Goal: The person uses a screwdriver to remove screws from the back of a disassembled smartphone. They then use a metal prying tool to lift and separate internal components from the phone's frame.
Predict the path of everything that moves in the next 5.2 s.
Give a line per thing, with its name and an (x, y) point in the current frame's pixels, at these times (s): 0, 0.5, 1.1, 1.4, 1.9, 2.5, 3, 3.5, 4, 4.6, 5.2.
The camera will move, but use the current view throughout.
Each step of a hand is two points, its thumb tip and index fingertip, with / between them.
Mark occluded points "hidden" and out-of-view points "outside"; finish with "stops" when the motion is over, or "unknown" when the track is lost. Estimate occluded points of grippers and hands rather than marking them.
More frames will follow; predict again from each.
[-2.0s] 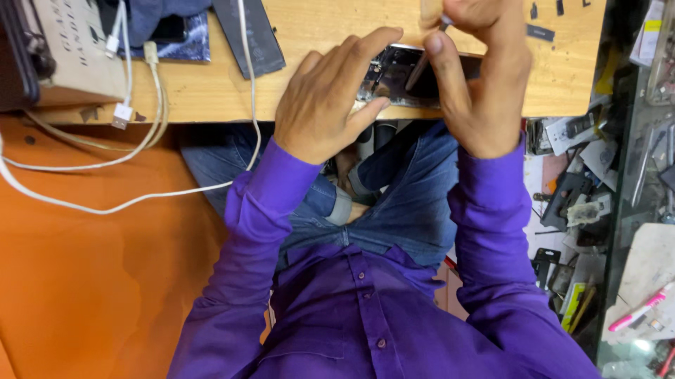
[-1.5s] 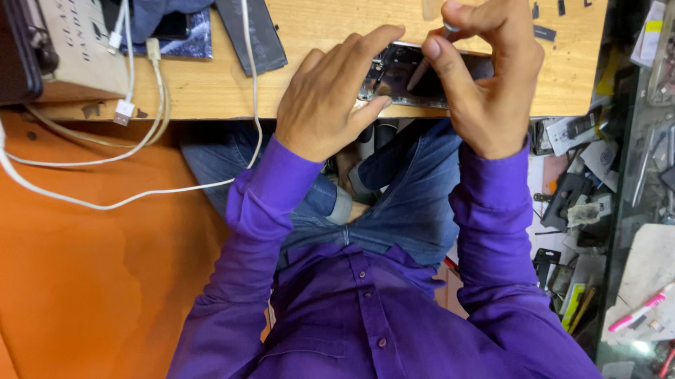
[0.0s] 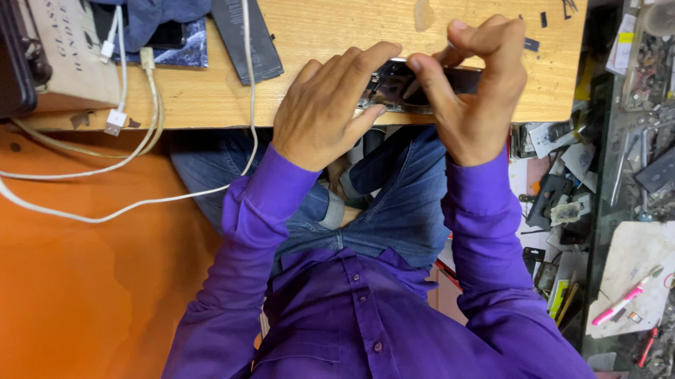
smartphone rear housing: (418, 88) (419, 86) (416, 87) (414, 88) (412, 84) (418, 86) (410, 167) (405, 175) (401, 183) (399, 186) (393, 204)
silver precision screwdriver: (430, 68) (427, 68) (429, 67) (428, 66) (416, 67) (475, 35) hidden hidden hidden hidden hidden
left hand: (382, 110)/(393, 43) (383, 108)/(387, 46) (382, 109)/(386, 44) (382, 112)/(387, 40) (378, 110)/(383, 38) (372, 111)/(378, 14) (380, 210)/(369, 89) (381, 207)/(379, 101) (372, 213)/(382, 96) (386, 217)/(385, 89) (377, 238)/(374, 98)
right hand: (414, 58)/(454, 34) (421, 45)/(456, 24) (421, 45)/(459, 32) (418, 44)/(461, 27) (410, 45)/(440, 20) (430, 71)/(458, 63) (434, 152)/(411, 156) (430, 163)/(404, 160) (425, 174)/(405, 175) (422, 177)/(400, 178) (421, 195)/(402, 187)

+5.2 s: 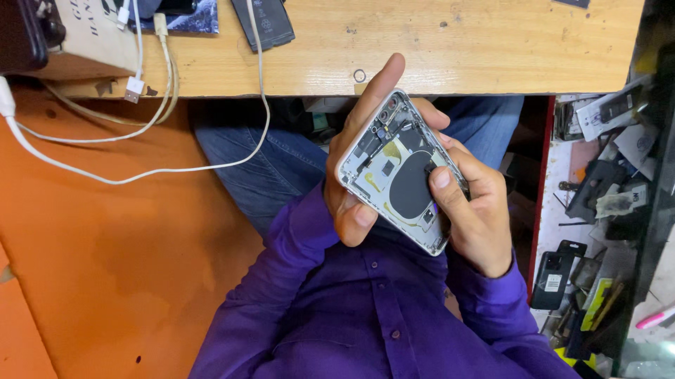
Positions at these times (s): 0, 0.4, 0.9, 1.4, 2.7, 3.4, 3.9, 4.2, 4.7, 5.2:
smartphone rear housing: (401, 176) (431, 148) (447, 146) (406, 96) (415, 100) (415, 101) (416, 102) (416, 101) (415, 101) (411, 99)
silver precision screwdriver: hidden hidden (526, 157) (555, 134) (456, 83) (457, 86) (457, 85) (457, 85) (457, 84) (446, 87)
left hand: (376, 206)/(385, 57) (382, 163)/(391, 102) (388, 161)/(387, 117) (383, 96)/(366, 39) (395, 95)/(402, 36) stops
right hand: (433, 168)/(414, 161) (455, 161)/(449, 164) (461, 169)/(473, 177) (559, 137)/(608, 92) (462, 79)/(508, 73) (460, 81)/(505, 78) (459, 80)/(504, 80) (460, 78)/(505, 78) (459, 79)/(507, 76) (469, 93)/(492, 72)

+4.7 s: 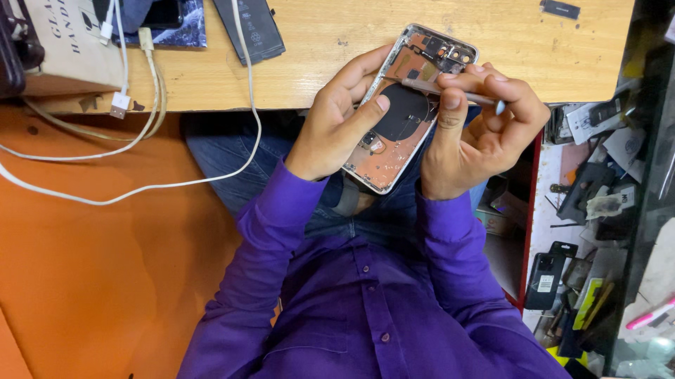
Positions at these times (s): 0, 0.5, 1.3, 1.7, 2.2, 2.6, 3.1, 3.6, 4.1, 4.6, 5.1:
smartphone rear housing: (406, 108) (402, 106) (400, 104) (399, 103) (401, 105) (398, 102) (417, 121) (430, 132) (434, 135) stops
silver precision screwdriver: (446, 93) (435, 96) (422, 91) (420, 90) (422, 92) (420, 85) (525, 113) hidden hidden hidden hidden
left hand: (386, 102)/(393, 45) (383, 100)/(390, 44) (380, 99)/(387, 43) (380, 99)/(387, 38) (380, 101)/(386, 41) (380, 98)/(383, 43) (396, 118)/(379, 80) (402, 137)/(389, 100) (406, 144)/(390, 102) stops
right hand: (448, 88)/(495, 85) (458, 102)/(480, 81) (430, 96)/(450, 86) (427, 92)/(452, 80) (430, 92)/(459, 73) (428, 83)/(454, 70) (565, 81)/(597, 43) (499, 116)/(495, 85) (505, 122)/(503, 89) (509, 123)/(508, 90) (510, 125)/(510, 89)

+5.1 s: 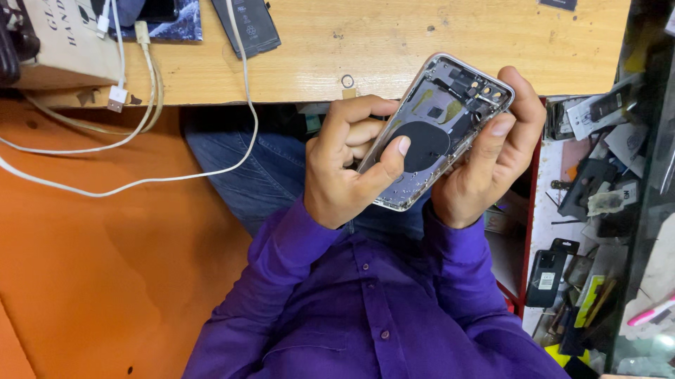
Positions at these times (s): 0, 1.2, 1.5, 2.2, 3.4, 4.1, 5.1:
smartphone rear housing: (432, 132) (425, 138) (421, 141) (446, 142) (430, 142) (385, 78) (403, 53)
silver precision screwdriver: hidden hidden hidden hidden hidden (491, 118) (463, 74)
left hand: (402, 144)/(384, 102) (394, 148)/(384, 83) (391, 149)/(385, 81) (406, 160)/(428, 124) (403, 158)/(396, 105) (361, 76)/(380, 42) (371, 37)/(411, 6)
right hand: (506, 120)/(507, 84) (494, 124)/(494, 93) (492, 125)/(490, 96) (443, 145)/(493, 110) (439, 139)/(488, 104) (462, 86)/(474, 77) (447, 80)/(432, 66)

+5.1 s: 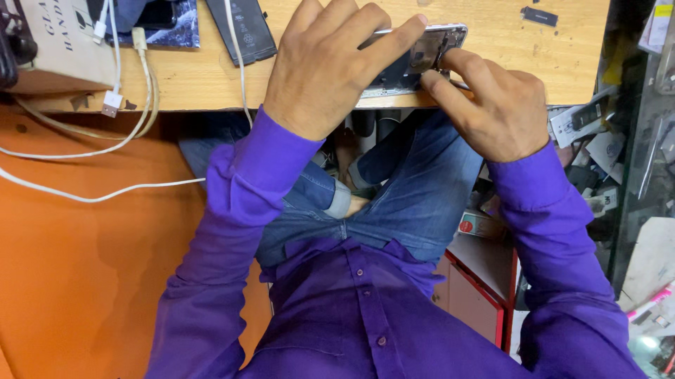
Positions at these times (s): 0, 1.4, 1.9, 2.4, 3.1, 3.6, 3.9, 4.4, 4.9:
silver precision screwdriver: (458, 83) (567, 153) hidden hidden (485, 54) (484, 57) (483, 61) (518, 59) (512, 79)
left hand: (372, 48)/(410, 20) (380, 86)/(394, 66) (379, 82)/(389, 62) (381, 81)/(389, 64) (399, 74)/(395, 58) (395, 69)/(397, 58) (396, 72)/(395, 59) (393, 83)/(395, 65) (387, 95)/(398, 96)
right hand: (443, 88)/(429, 75) (546, 148)/(620, 139) unknown

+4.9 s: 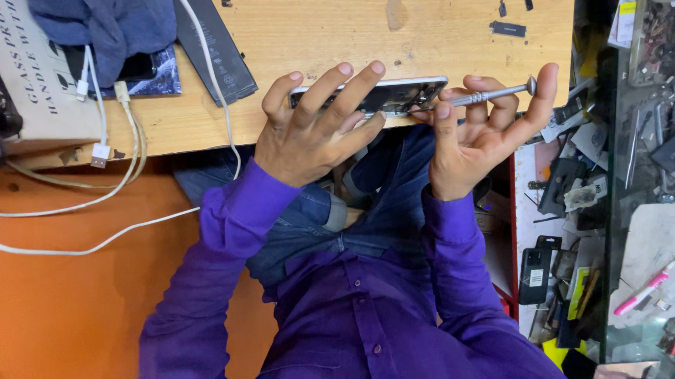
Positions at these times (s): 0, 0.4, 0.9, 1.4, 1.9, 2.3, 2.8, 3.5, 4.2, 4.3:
silver precision screwdriver: (475, 98) (466, 104) (455, 106) (452, 110) (445, 103) (430, 88) (429, 95) (423, 81) outside outside
right hand: (441, 101)/(549, 86) (430, 108)/(535, 93) (420, 108)/(518, 98) (418, 105)/(519, 98) (430, 101)/(466, 86) (416, 86)/(444, 66) (420, 87)/(435, 56) (417, 84)/(423, 54) outside outside

